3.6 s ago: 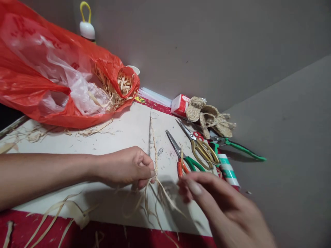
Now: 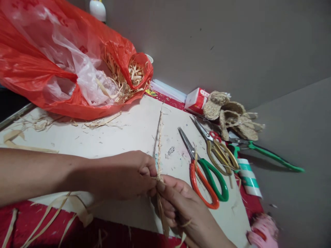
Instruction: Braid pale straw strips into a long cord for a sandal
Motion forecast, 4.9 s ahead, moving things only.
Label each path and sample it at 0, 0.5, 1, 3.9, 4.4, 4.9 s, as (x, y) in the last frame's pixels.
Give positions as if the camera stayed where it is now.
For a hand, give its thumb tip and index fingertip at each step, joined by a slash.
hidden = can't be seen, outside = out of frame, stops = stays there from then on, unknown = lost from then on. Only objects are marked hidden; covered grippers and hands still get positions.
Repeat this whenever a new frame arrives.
braided straw cord: (159, 157) (157, 157) (157, 156) (159, 153) (158, 154) (161, 135)
right hand: (157, 180)/(155, 196) (155, 181)/(158, 202) (154, 182)/(154, 201) (156, 180)/(162, 206) (154, 184)/(158, 211) (160, 182)/(161, 203)

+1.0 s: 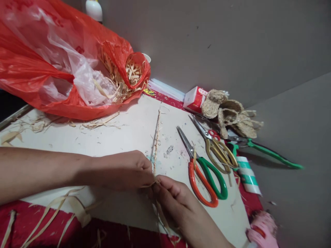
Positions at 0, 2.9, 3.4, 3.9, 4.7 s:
braided straw cord: (155, 156) (157, 152) (156, 153) (159, 134) (158, 156)
right hand: (152, 181)/(153, 200) (154, 180)/(161, 206) (152, 183)/(157, 210) (157, 181)/(159, 202) (157, 183)/(162, 204)

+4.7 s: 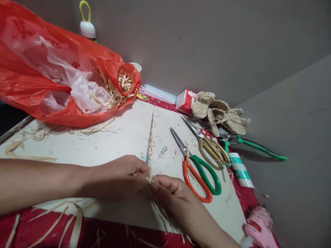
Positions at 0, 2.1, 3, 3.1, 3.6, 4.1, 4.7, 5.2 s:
braided straw cord: (151, 156) (153, 156) (150, 160) (152, 159) (147, 139) (153, 144) (149, 138) (150, 138)
left hand: (143, 181)/(141, 191) (156, 186)/(146, 195) (149, 185)/(147, 193) (148, 186)/(148, 193) (152, 152)/(143, 159) (154, 156)/(144, 162) (155, 147)/(144, 153) (154, 144)/(144, 151)
right hand: (150, 181)/(156, 201) (178, 205)/(177, 224) (147, 146)/(149, 155) (149, 137)/(150, 143) (164, 111)/(166, 115) (168, 112)/(166, 111) (166, 111)/(168, 115) (169, 110)/(171, 112)

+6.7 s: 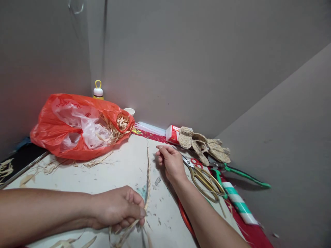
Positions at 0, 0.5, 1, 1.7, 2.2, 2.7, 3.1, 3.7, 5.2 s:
braided straw cord: (149, 189) (148, 189) (141, 177) (144, 189) (144, 196) (143, 191) (144, 193) (143, 187) (144, 183)
left hand: (149, 218)/(142, 225) (149, 219)/(141, 228) (148, 192)/(141, 199) (150, 207)/(143, 216) (148, 218)/(142, 225) (152, 220)/(140, 231) (147, 218)/(140, 228) (148, 217)/(141, 230) (133, 232)/(141, 234)
right hand: (158, 146)/(158, 148) (159, 146)/(158, 149) (154, 149)/(155, 151) (152, 143)/(154, 147) (166, 197)/(164, 204) (138, 225)/(136, 239) (167, 240)/outside (141, 207)/(143, 232) (135, 216)/(137, 242)

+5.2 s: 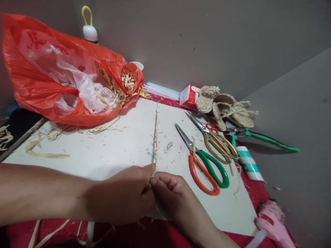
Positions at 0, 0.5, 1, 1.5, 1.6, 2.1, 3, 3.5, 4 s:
left hand: (147, 190)/(155, 192) (151, 184)/(148, 184) (148, 178)/(146, 188) (160, 184)/(150, 183) (156, 183)/(148, 184) (149, 175)/(149, 184) (159, 180)/(153, 184) (147, 179)/(146, 182) (157, 178)/(152, 188)
right hand: (147, 178)/(150, 197) (148, 179)/(158, 195) (148, 183)/(159, 198) (152, 183)/(156, 197) (153, 182)/(156, 197) (152, 182)/(155, 198) (153, 184)/(154, 199) (152, 182)/(156, 198) (154, 183)/(158, 198)

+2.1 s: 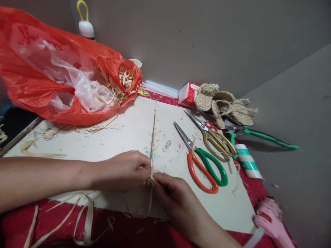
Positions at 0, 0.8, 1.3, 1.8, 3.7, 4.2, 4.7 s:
left hand: (146, 174)/(146, 184) (157, 179)/(150, 183) (145, 178)/(143, 181) (154, 177)/(149, 188) (151, 181)/(148, 180) (147, 182)/(147, 180) (147, 183)/(148, 181)

